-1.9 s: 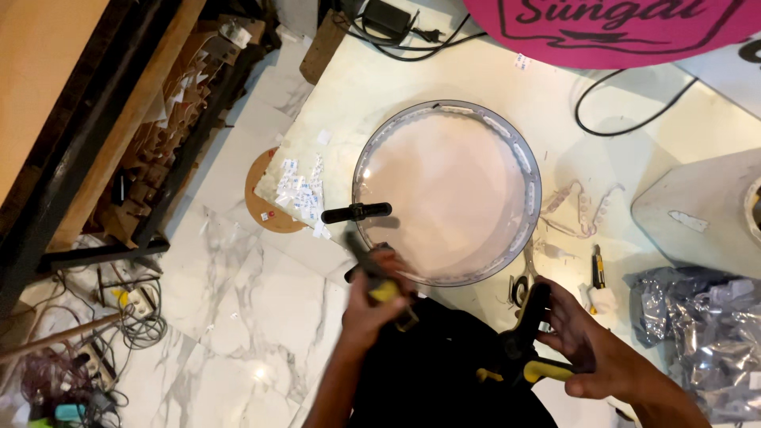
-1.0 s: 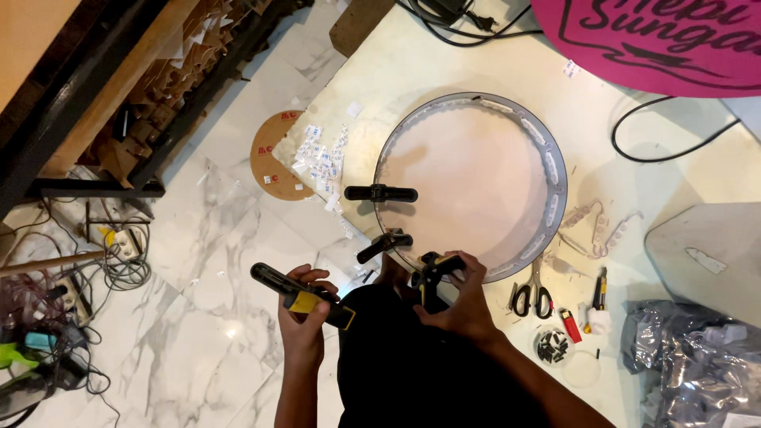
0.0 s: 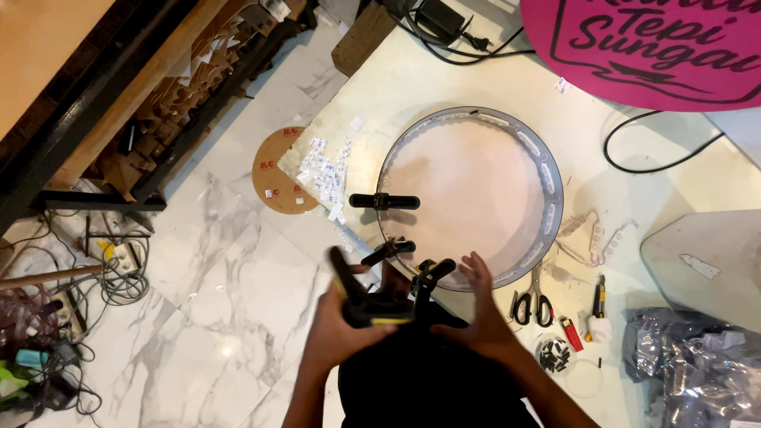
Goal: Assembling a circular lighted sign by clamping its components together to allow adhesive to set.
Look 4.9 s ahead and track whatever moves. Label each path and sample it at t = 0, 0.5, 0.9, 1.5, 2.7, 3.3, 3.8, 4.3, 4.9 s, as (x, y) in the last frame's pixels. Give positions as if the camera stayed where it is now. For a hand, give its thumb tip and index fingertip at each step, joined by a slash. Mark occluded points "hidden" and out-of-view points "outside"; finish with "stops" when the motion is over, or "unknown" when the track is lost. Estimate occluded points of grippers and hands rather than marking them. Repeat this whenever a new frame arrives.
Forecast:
black and yellow spring clamp: (366, 303) (501, 365) (510, 353) (495, 306) (467, 274) (467, 274) (467, 274) (467, 274) (474, 290)
left hand: (392, 326)/(367, 271) (517, 373)/(504, 363) (501, 340)/(497, 315) (421, 298)/(420, 278) (391, 290)/(405, 294) (410, 303)/(424, 284) (419, 294)/(425, 277) (417, 269)/(416, 270) (411, 259)/(405, 264)
right hand: (432, 332)/(473, 255) (549, 295)/(508, 303) (584, 318)/(576, 298) (490, 354)/(517, 279) (473, 331)/(496, 251) (405, 321)/(448, 248) (408, 314)/(442, 246) (430, 305)/(464, 233) (481, 332)/(484, 258)

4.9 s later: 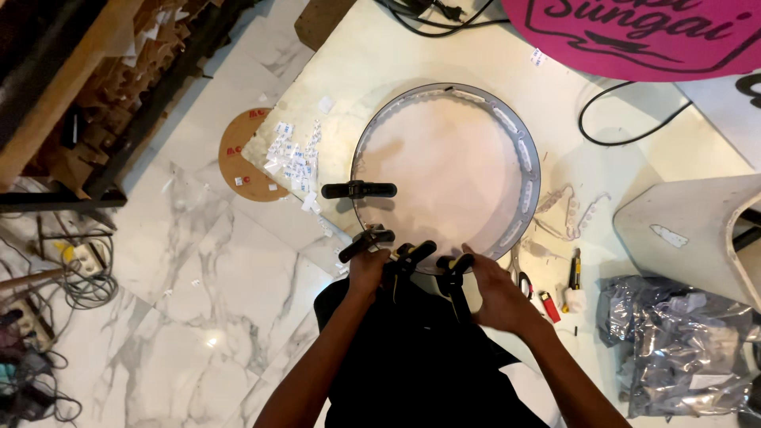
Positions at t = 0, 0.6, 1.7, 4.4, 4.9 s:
black and yellow spring clamp: (453, 277) (453, 275) (429, 263) stops
black and yellow spring clamp: hidden hidden hidden (749, 229) outside
right hand: (461, 319)/(461, 244) (449, 326)/(463, 244) (491, 272)/(486, 250) outside/(758, 235) outside

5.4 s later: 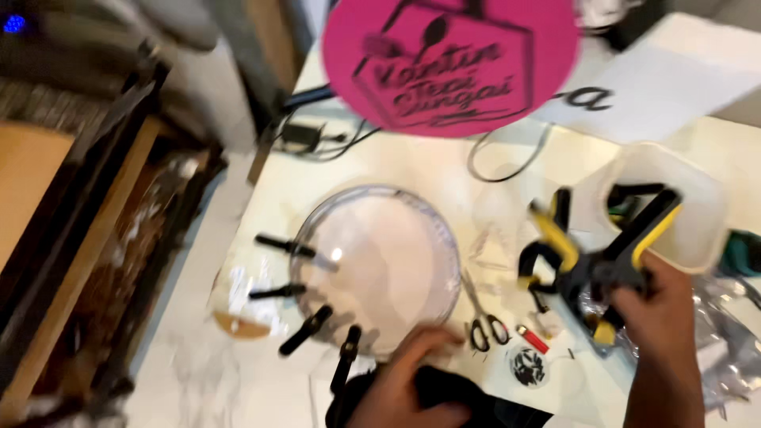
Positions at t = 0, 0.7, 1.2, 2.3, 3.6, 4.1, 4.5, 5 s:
black and yellow spring clamp: (559, 267) (449, 379) (431, 392) (451, 396) (387, 356) stops
black and yellow spring clamp: (604, 271) (429, 375) (432, 404) (250, 409) (262, 418) (283, 397) (307, 376) (289, 390)
left hand: (483, 408)/(464, 333) (421, 368)/(437, 344) (436, 394)/(441, 381) (235, 419)/(268, 394) (254, 423)/(273, 406) (279, 406)/(292, 384) (303, 385)/(318, 397) (283, 398)/(305, 415)
right hand: (611, 298)/(613, 288) (463, 377)/(438, 324) (463, 408)/(416, 343) (494, 410)/(464, 321) (385, 398)/(398, 325) (390, 411)/(398, 321) (387, 414)/(385, 319) (392, 405)/(384, 329)

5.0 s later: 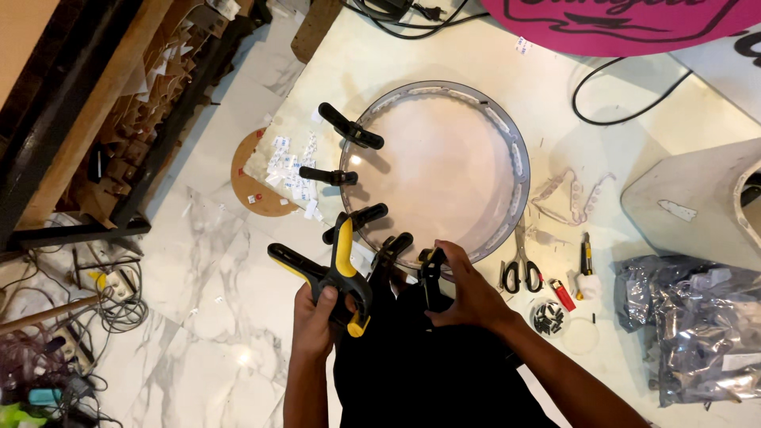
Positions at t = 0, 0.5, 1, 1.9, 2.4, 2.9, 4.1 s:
black and yellow spring clamp: (337, 281) (372, 276) (484, 332) (509, 334) (488, 283) (471, 273) (431, 261)
left hand: (331, 287)/(348, 307) (381, 290)/(377, 287) (477, 343)/(466, 347) (481, 315)/(490, 317) (283, 260)/(306, 267) (360, 256)/(355, 252) (367, 226)/(353, 214)
right hand: (427, 316)/(435, 243) (448, 318)/(458, 227) (584, 383)/(485, 242) (557, 261)/(521, 288) (489, 331)/(502, 252) (476, 317)/(475, 248) (479, 259)/(479, 259)

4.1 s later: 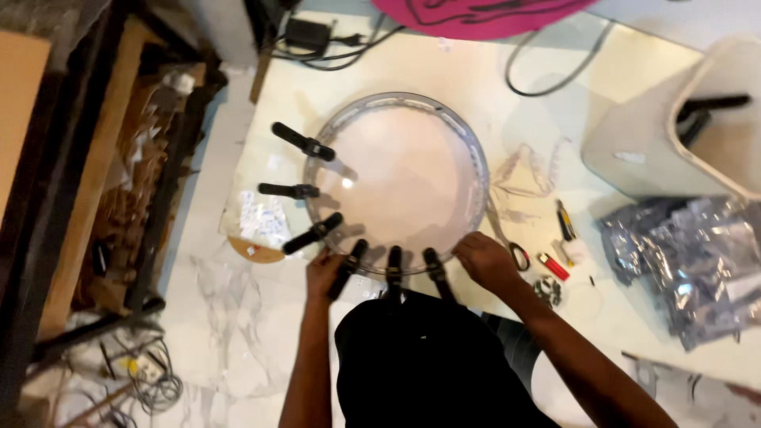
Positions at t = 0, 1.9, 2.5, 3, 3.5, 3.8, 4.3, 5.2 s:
black spring clamp with orange tips: hidden hidden outside (588, 206) (487, 318) (491, 314) (506, 353) (494, 303)
black and yellow spring clamp: hidden (682, 123) outside (628, 206) (445, 298) (442, 311) (469, 327) (280, 294)
right hand: (455, 255)/(456, 255) (712, 93)/(708, 114) outside (682, 162)/(636, 178) (487, 276)/(474, 277) (499, 307)/(477, 277) (507, 401)/(490, 388) (508, 342)/(485, 323)

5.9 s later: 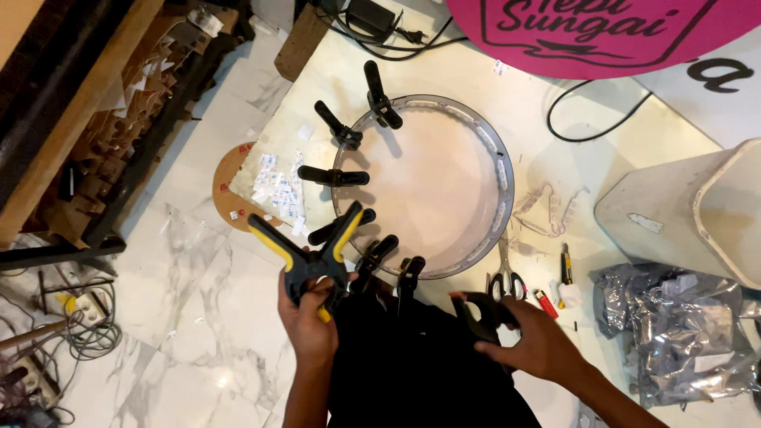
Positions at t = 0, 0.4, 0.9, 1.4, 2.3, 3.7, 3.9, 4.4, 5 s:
black spring clamp with orange tips: (485, 316) (492, 348) (514, 345) (480, 314) (462, 291) (459, 279) stops
black and yellow spring clamp: (315, 266) (319, 265) (318, 263) (311, 262) (297, 270) (315, 270) (363, 283) (465, 362) (541, 299)
left hand: (324, 290)/(309, 256) (326, 291)/(310, 252) (328, 288)/(313, 252) (320, 287)/(305, 251) (308, 296)/(288, 258) (322, 295)/(309, 259) (356, 292)/(359, 284) (455, 366)/(447, 360) (385, 267)/(406, 280)
right hand: (478, 347)/(492, 319) (503, 384)/(513, 380) (558, 401)/(505, 371) (492, 337)/(477, 332) (454, 261)/(462, 300) (475, 251)/(479, 264) (476, 309)/(500, 226) (475, 395)/(478, 316) (546, 322)/(543, 332)

